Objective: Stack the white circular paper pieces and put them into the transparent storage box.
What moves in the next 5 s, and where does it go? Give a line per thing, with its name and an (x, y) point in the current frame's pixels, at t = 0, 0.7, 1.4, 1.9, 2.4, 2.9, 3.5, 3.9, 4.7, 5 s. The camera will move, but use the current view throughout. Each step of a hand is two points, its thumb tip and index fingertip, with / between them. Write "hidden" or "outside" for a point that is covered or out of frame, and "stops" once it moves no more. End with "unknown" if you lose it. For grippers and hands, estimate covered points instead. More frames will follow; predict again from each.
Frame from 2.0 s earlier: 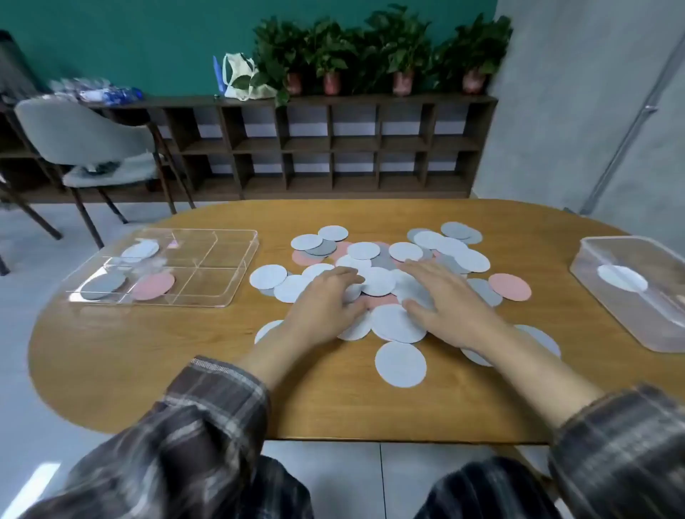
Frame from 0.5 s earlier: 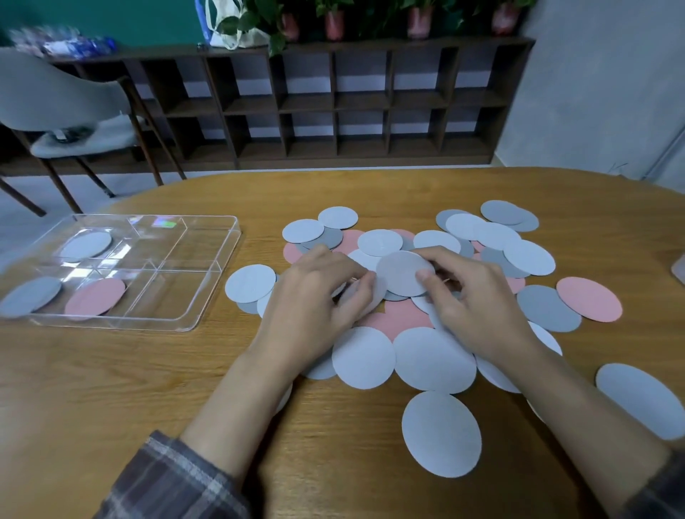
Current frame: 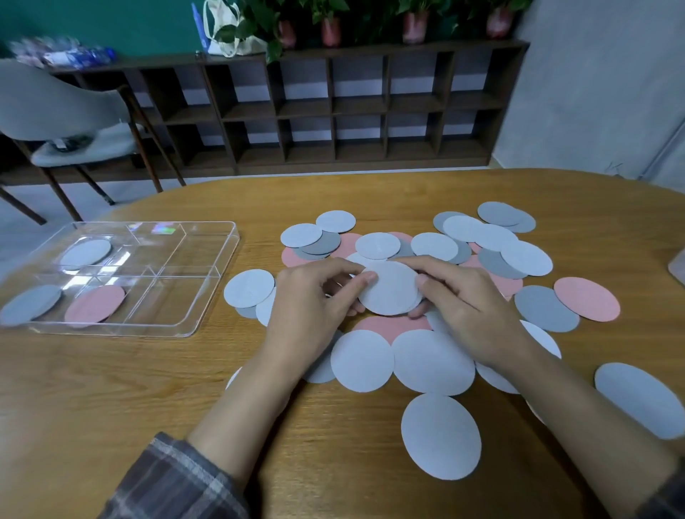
stack of white paper circles: (390, 288) (412, 289) (392, 295) (418, 279) (416, 279) (404, 295) (418, 281) (416, 287) (419, 276) (419, 276)
white paper circle: (362, 361) (351, 350) hidden hidden hidden hidden hidden hidden hidden hidden
white paper circle: (428, 361) (428, 361) (428, 361) (426, 360) (422, 328) hidden hidden hidden hidden hidden
white paper circle: hidden hidden hidden hidden (425, 362) (425, 362) (419, 347) (394, 293) hidden hidden
white paper circle: hidden hidden hidden hidden hidden hidden (424, 368) (424, 368) (420, 361) (403, 321)
left hand: (365, 275)/(365, 274) (367, 349)/(365, 322) (372, 287)/(358, 288) (425, 368)/(416, 322) (399, 327)/(396, 311) (386, 300)/(369, 293) (414, 350)/(414, 320) (380, 288)/(368, 280) (419, 361)/(414, 325) (394, 306)/(390, 294)
right hand: (421, 275)/(391, 263) (428, 280)/(411, 269) (417, 279)/(391, 274) (434, 271)/(419, 260) (432, 272)/(416, 265) (417, 287)/(401, 274) (432, 273)/(419, 261) (433, 272)/(408, 269) (434, 272)/(416, 241) (437, 268)/(414, 255)

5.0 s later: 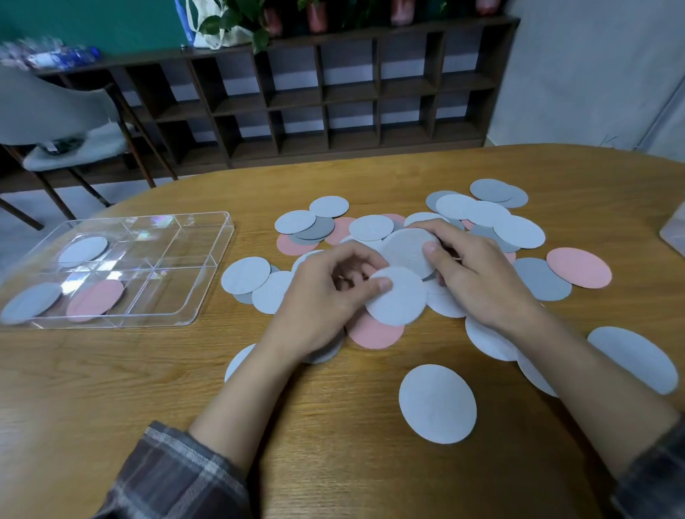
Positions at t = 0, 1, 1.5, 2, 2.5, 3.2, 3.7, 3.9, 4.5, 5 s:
stack of white paper circles: (410, 253) (406, 257) (404, 259) (402, 263) (389, 273) (356, 294) (339, 278) (323, 267) (320, 274) (339, 271)
white paper circle: (438, 403) (436, 404) (422, 364) (390, 270) hidden hidden hidden hidden hidden hidden
white paper circle: (240, 363) (240, 363) (240, 363) (240, 363) (240, 363) (247, 384) (251, 353) (284, 304) hidden hidden
white paper circle: (245, 275) (245, 275) (245, 275) (245, 275) (245, 275) (245, 275) (245, 275) (245, 275) (245, 275) (262, 276)
left hand: (387, 284)/(383, 272) (440, 391)/(433, 335) (420, 343)/(418, 331) (370, 269)/(362, 261) (369, 272)/(359, 262) (279, 383)/(275, 333) (276, 333)/(271, 325) (287, 286)/(270, 282) (306, 267)/(283, 273) (268, 277)/(266, 260)
right hand: (428, 244)/(405, 232) (423, 253)/(406, 236) (420, 253)/(403, 236) (427, 249)/(396, 243) (402, 266)/(386, 251) (370, 288)/(355, 273) (355, 268)/(334, 249) (338, 257)/(314, 243) (339, 268)/(318, 244) (355, 262)/(337, 232)

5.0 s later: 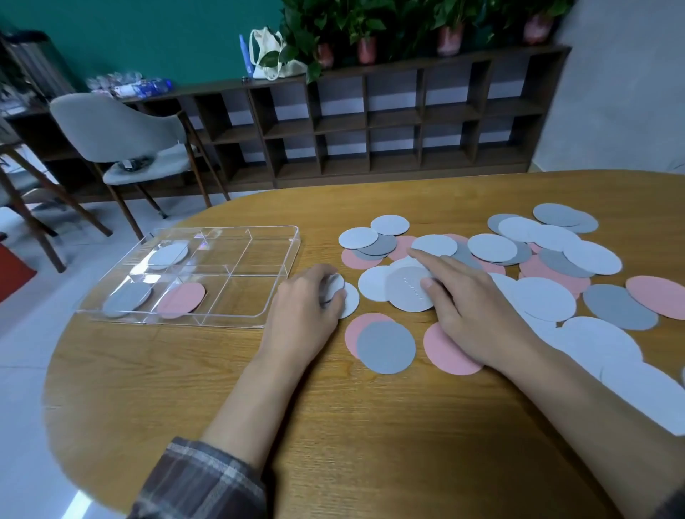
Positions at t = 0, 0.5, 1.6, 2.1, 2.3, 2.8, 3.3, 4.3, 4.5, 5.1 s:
stack of white paper circles: (411, 286) (412, 280) (394, 293) (417, 282) (416, 282) (400, 284) (401, 284) (429, 271) (415, 277) (410, 287)
white paper circle: (331, 287) (361, 283) (391, 296) hidden hidden hidden hidden hidden hidden hidden
white paper circle: (345, 301) (345, 301) (345, 301) (353, 313) (358, 312) (399, 284) hidden hidden hidden hidden
white paper circle: (375, 284) (375, 284) (375, 284) (375, 284) (375, 284) hidden hidden (381, 281) (394, 282) hidden
left hand: (339, 288)/(337, 273) (352, 269)/(359, 267) (379, 288)/(359, 292) (361, 310)/(366, 288) (345, 288)/(362, 276) (370, 284)/(374, 281) (376, 285)/(374, 282) (354, 265)/(362, 273) (373, 282)/(377, 272) (392, 286)/(389, 276)
right hand: (428, 278)/(410, 248) (430, 274)/(413, 242) (405, 290)/(389, 261) (432, 275)/(417, 254) (429, 277)/(417, 263) (428, 272)/(405, 248) (410, 286)/(402, 249) (439, 269)/(432, 231) (432, 272)/(414, 239) (419, 286)/(416, 276)

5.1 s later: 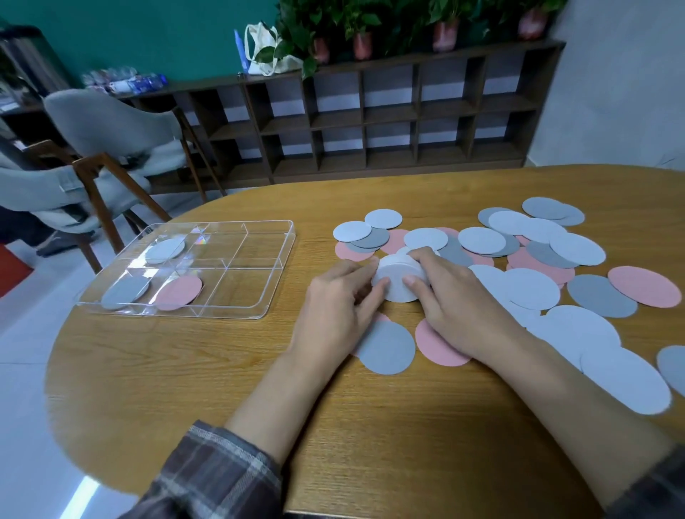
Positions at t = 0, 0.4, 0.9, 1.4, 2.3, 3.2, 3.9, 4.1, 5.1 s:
stack of white paper circles: (400, 278) (457, 262) (482, 247) (468, 252) (450, 266) (477, 251) (459, 254) (456, 254) (377, 264)
white paper circle: hidden (413, 260) (421, 262) (442, 267) hidden hidden hidden hidden hidden
white paper circle: (426, 239) (426, 239) (426, 239) (426, 239) (426, 239) (429, 241) (457, 258) hidden hidden
left hand: (383, 277)/(381, 267) (398, 275)/(396, 258) (419, 271)/(407, 271) (418, 256)/(424, 254) (433, 257)/(428, 257) (426, 243)/(414, 252) (441, 253)/(439, 233) (441, 252)/(445, 234) (356, 260)/(355, 253)
right hand: (408, 277)/(406, 268) (469, 256)/(459, 245) (496, 241)/(488, 230) (479, 251)/(467, 238) (465, 261)/(453, 236) (493, 248)/(487, 236) (489, 248)/(465, 228) (470, 255)/(468, 218) (391, 263)/(391, 249)

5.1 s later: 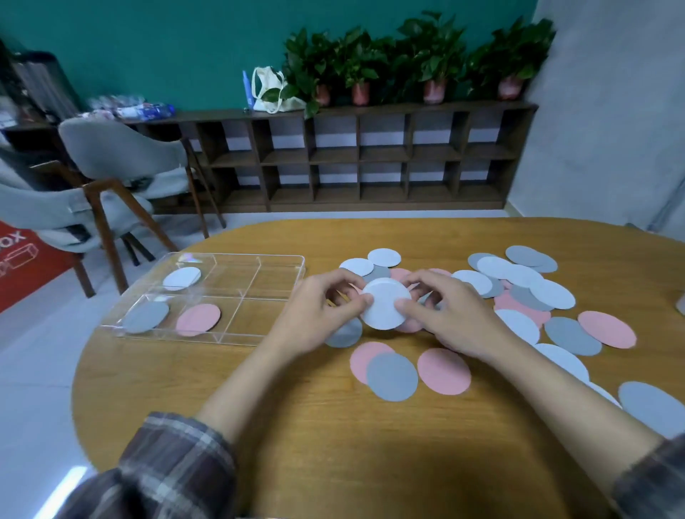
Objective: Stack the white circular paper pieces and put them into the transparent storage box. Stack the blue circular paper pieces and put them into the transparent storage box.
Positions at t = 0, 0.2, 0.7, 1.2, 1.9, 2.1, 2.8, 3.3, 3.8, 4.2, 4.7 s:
stack of white paper circles: (385, 303) (321, 289) (230, 264) (225, 271) stops
stack of white paper circles: (383, 257) (383, 257) (383, 257) (383, 257) (383, 257) (383, 257) (388, 271) (404, 292) (419, 289) (421, 288) (412, 294)
white paper circle: (356, 266) (356, 266) (356, 266) (356, 266) (356, 266) (356, 266) (356, 266) (356, 266) (361, 285) (390, 292) hidden
left hand: (368, 298)/(366, 292) (303, 285)/(301, 282) (210, 256)/(211, 261) (207, 259)/(206, 269) (306, 260)/(307, 256) (356, 273)/(358, 261) (385, 277)/(381, 271) (389, 277)/(392, 282) (371, 285)/(365, 277) (390, 274)/(392, 278) (406, 281)/(398, 285)
right hand: (398, 303)/(398, 291) (332, 284)/(336, 275) (239, 257)/(244, 251) (231, 264)/(242, 267) (323, 261)/(321, 247) (387, 280)/(383, 263) (433, 289)/(428, 273) (419, 293)/(414, 289) (435, 286)/(426, 273) (441, 282)/(425, 275) (432, 285)/(417, 283)

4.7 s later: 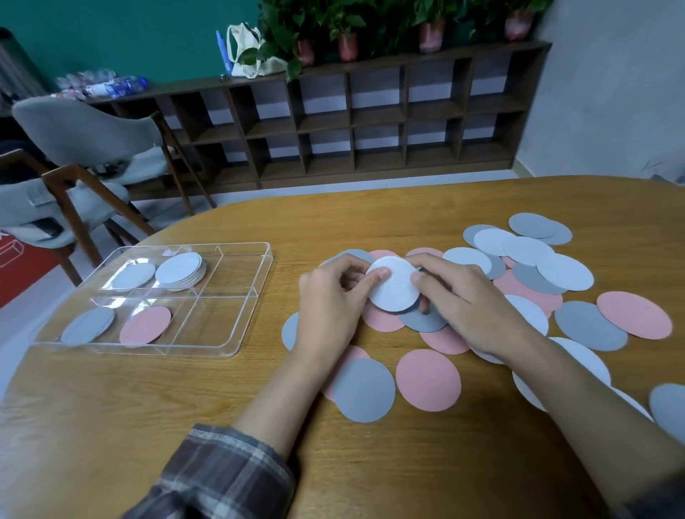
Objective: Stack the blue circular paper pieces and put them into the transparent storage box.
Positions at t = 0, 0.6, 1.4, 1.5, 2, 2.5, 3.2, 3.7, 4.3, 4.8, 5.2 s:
stack of white paper circles: (393, 284) (534, 284) (528, 280) (525, 283) (505, 295) (538, 279) (524, 286) (517, 296) (521, 290) (513, 304) (519, 297)
white paper circle: hidden (475, 319) (486, 313) (486, 310) hidden hidden hidden hidden hidden hidden hidden
white paper circle: hidden (537, 325) (537, 325) (537, 325) (528, 325) (520, 325) (512, 301) hidden hidden hidden hidden
white paper circle: hidden (504, 345) (504, 345) (504, 345) (504, 345) (504, 345) (504, 345) (504, 345) (501, 324) hidden hidden
left hand: (383, 269)/(375, 274) (497, 334)/(483, 308) (480, 291)/(472, 300) (474, 285)/(473, 299) (481, 280)/(480, 290) (525, 343)/(511, 311) (486, 291)/(483, 290) (498, 303)/(484, 288) (486, 307)/(486, 299) (500, 306)/(481, 307) (553, 391)/(536, 348)
right hand: (414, 274)/(396, 271) (556, 284)/(545, 281) (553, 282)/(539, 266) (549, 284)/(535, 272) (538, 283)/(511, 270) (558, 276)/(544, 269) (549, 280)/(524, 277) (535, 292)/(518, 280) (546, 285)/(522, 270) (529, 299)/(512, 282) (537, 290)/(519, 274)

